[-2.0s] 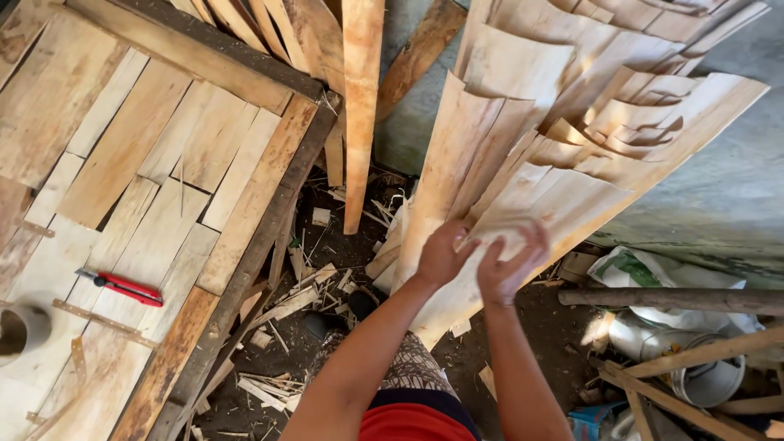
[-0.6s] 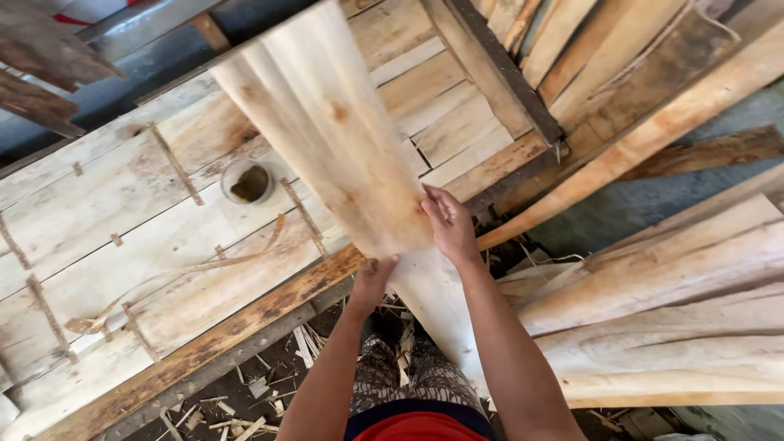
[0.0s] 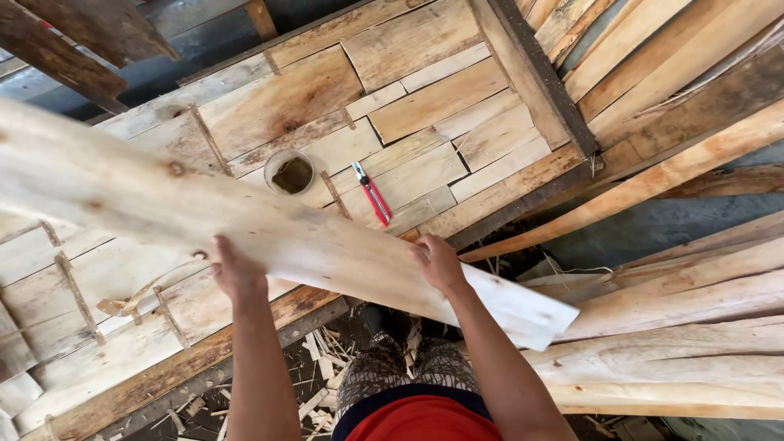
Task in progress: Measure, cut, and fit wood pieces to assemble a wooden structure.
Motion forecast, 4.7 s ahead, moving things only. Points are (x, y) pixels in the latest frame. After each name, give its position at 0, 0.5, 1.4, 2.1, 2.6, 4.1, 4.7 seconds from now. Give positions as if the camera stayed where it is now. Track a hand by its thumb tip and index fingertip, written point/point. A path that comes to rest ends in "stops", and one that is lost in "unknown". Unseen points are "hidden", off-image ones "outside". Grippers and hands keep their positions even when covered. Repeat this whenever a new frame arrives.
long pale knotted veneer sheet: (251, 227) (245, 255) (236, 175) (264, 134) (255, 141) (238, 145) (245, 149)
red utility knife: (372, 194) (372, 194) (372, 194) (372, 194) (372, 194) (309, 166) (320, 160)
round plastic cup with brown contents: (289, 173) (289, 173) (289, 173) (263, 165) (261, 174) stops
left hand: (219, 235)/(224, 241) (222, 276)/(232, 266) (201, 215)/(208, 204) (271, 168)/(253, 161) (240, 177)/(221, 172) (178, 218)/(185, 226) (183, 218)/(186, 229)
right hand: (409, 251)/(418, 241) (368, 210)/(371, 205) (401, 126)/(399, 126) (363, 100)/(364, 98) (369, 99)/(366, 99) (306, 146)/(314, 149) (323, 132)/(326, 139)

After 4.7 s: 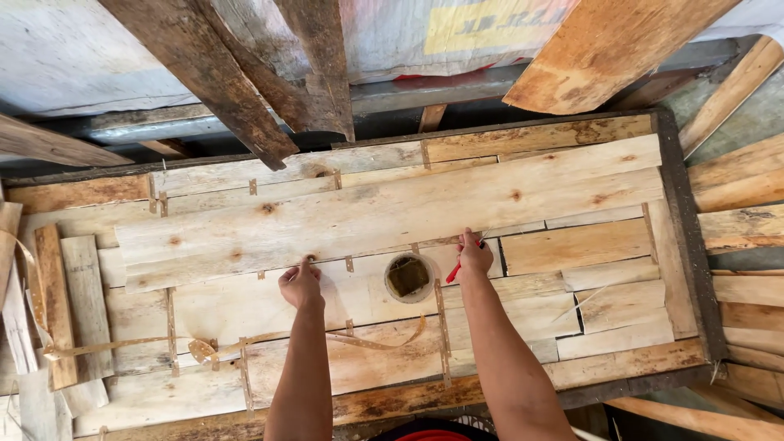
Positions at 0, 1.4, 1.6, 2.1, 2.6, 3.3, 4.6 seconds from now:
long pale knotted veneer sheet: (386, 214) (394, 198) (390, 204) (356, 236) (310, 325) (361, 354) (396, 428)
left hand: (302, 257)/(299, 267) (389, 204)/(372, 168) (387, 200)/(374, 177) (394, 199)/(382, 206) (371, 266)/(362, 267) (359, 374)/(353, 364) (425, 362)/(421, 343)
right hand: (466, 229)/(465, 234) (478, 232)/(504, 219) (475, 228)/(491, 217) (473, 222)/(489, 203) (425, 307)/(435, 304) (472, 374)/(475, 376) (454, 379)/(452, 383)

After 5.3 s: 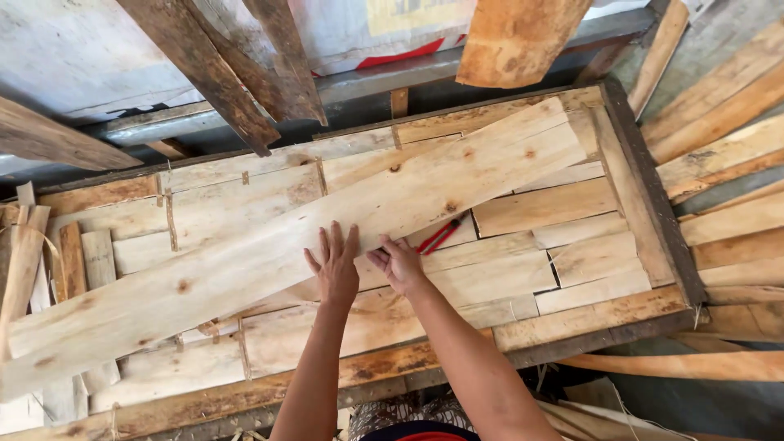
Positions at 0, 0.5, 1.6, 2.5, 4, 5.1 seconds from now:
long pale knotted veneer sheet: (306, 239) (266, 218) (325, 189) (375, 153) stops
red utility knife: (440, 235) (440, 235) (503, 223) (569, 157) (592, 93) (588, 91)
short wide tan veneer piece: (582, 132) (582, 132) (582, 132) (550, 127) (541, 127) (539, 135)
left hand: (347, 266)/(354, 228) (306, 251)/(314, 220) (426, 202)/(430, 190) (479, 159)/(475, 172) (485, 150)/(486, 159) (488, 168)/(488, 175)
right hand: (386, 235)/(384, 239) (417, 224)/(417, 228) (493, 237)/(508, 226) (554, 167)/(566, 161) (580, 111)/(587, 103) (576, 109)/(579, 99)

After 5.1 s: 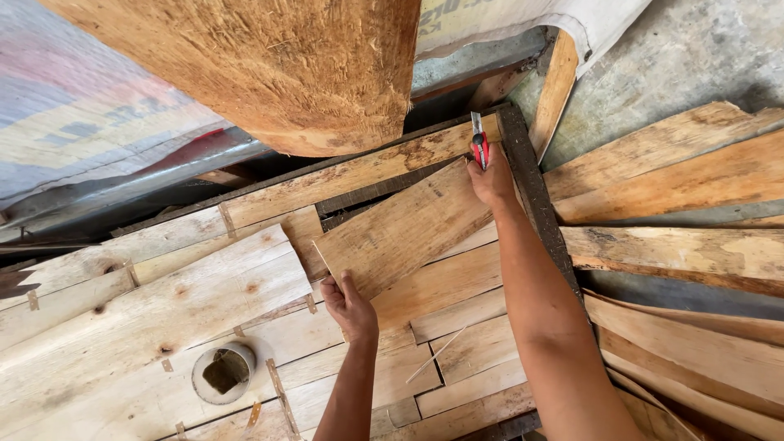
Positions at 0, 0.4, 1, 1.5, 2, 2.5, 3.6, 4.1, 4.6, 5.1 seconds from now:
red utility knife: (480, 146) (502, 150) (517, 214) (520, 211) (522, 205) (523, 207) (521, 204) (518, 207) (472, 277) (421, 284)
short wide tan veneer piece: (404, 228) (401, 233) (426, 223) (436, 236) (440, 245) (430, 218) (399, 238) (400, 320) (405, 360) (297, 334)
left hand: (342, 273)/(345, 280) (343, 279)/(344, 282) (359, 264)/(353, 262) (358, 263)/(355, 256) (354, 276)/(357, 260) (362, 259)/(355, 252) (329, 283)/(321, 275) (306, 319)/(306, 310) (319, 349)/(322, 342) (212, 373)/(215, 365)
right hand: (472, 162)/(477, 147) (487, 162)/(491, 150) (499, 224)/(516, 221) (502, 218)/(522, 206) (509, 214)/(517, 212) (504, 215)/(520, 206) (500, 215)/(506, 213) (503, 216)/(509, 211) (466, 287)/(470, 286) (410, 293)/(406, 289)

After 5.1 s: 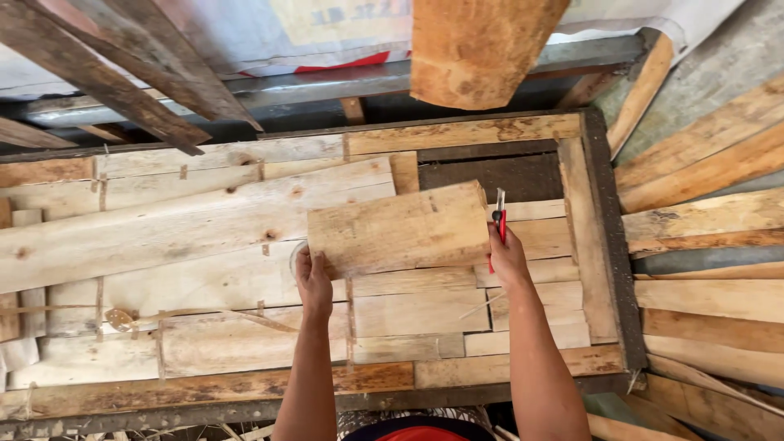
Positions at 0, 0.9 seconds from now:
red utility knife: (500, 223) (420, 200)
short wide tan veneer piece: (398, 230) (331, 199)
left hand: (319, 251)/(320, 247) (263, 228)/(257, 218)
right hand: (490, 228)/(483, 228) (406, 208)/(413, 203)

